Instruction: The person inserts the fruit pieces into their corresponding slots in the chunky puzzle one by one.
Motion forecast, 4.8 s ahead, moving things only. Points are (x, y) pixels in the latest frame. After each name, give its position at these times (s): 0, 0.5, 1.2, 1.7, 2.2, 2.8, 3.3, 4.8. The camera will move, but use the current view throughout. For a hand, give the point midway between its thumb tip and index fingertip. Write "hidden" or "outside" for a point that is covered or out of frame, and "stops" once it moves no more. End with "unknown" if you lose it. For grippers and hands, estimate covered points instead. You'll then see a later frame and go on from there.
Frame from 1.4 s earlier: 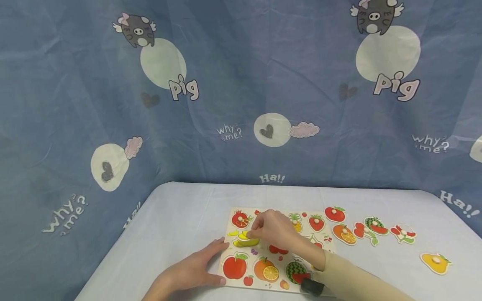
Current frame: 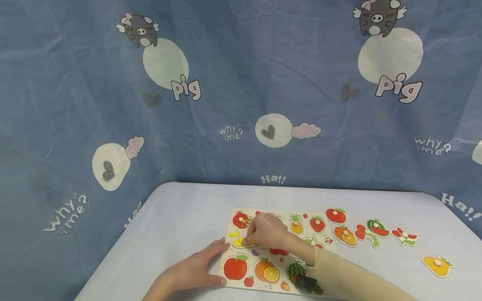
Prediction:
right hand: (239, 242) (239, 242) (239, 241) (246, 234) (255, 233) (270, 227) (284, 225) (330, 223)

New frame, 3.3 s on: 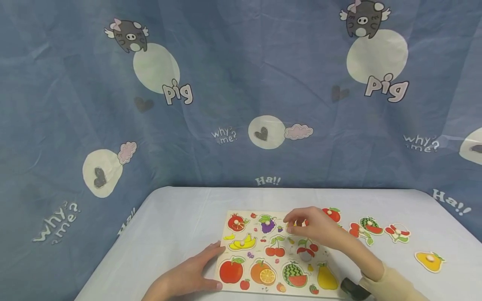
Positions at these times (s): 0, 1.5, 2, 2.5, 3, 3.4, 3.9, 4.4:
right hand: (278, 226) (324, 223) (338, 223) (344, 225) (349, 228) stops

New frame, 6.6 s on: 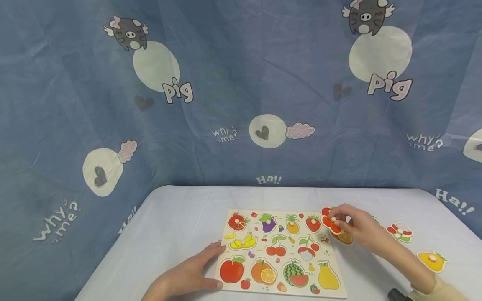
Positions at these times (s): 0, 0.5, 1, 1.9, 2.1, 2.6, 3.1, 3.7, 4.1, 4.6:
red cherry puzzle piece: (333, 223) (324, 224) (315, 226) (300, 230) (297, 232) (290, 234) (285, 237) (278, 242) (277, 246) (275, 247)
right hand: (324, 220) (315, 221) (305, 224) (290, 228) (287, 229) (280, 231) (275, 234) (270, 238) (267, 243) (266, 244)

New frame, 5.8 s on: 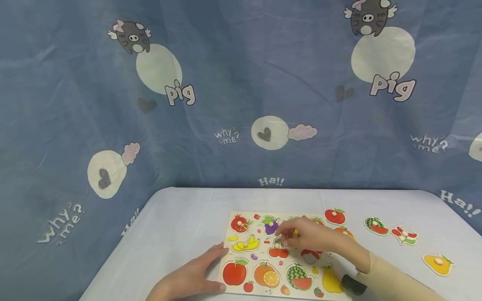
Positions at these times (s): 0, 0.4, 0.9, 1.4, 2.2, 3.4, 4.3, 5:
right hand: (273, 240) (278, 235) (294, 233) (313, 235) (344, 237) (380, 227) (391, 230) (395, 234)

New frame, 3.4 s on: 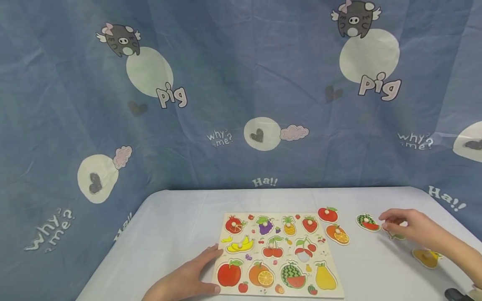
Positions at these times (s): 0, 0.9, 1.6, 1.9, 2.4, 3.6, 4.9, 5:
red and white lychee puzzle piece: (393, 232) (393, 232) (394, 232) (395, 231) (395, 232) (388, 239) (378, 243) (377, 244)
right hand: (371, 224) (382, 226) (386, 230) (385, 230) (385, 230) (377, 236) (365, 239) (365, 239)

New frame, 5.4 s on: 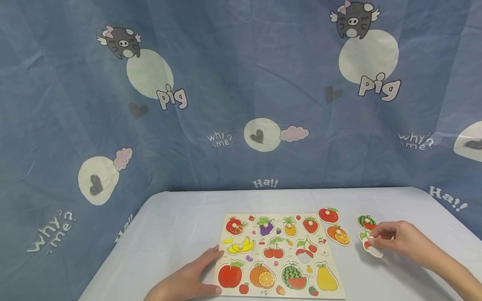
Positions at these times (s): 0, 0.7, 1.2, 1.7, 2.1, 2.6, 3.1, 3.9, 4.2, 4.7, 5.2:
red and white lychee puzzle piece: (372, 244) (360, 243) (350, 240) (341, 237) (334, 238) (325, 242) (321, 247) (311, 248) (308, 248) (305, 251) (305, 251)
right hand: (361, 241) (350, 240) (341, 237) (334, 234) (327, 235) (318, 239) (313, 244) (304, 245) (301, 244) (298, 247) (297, 249)

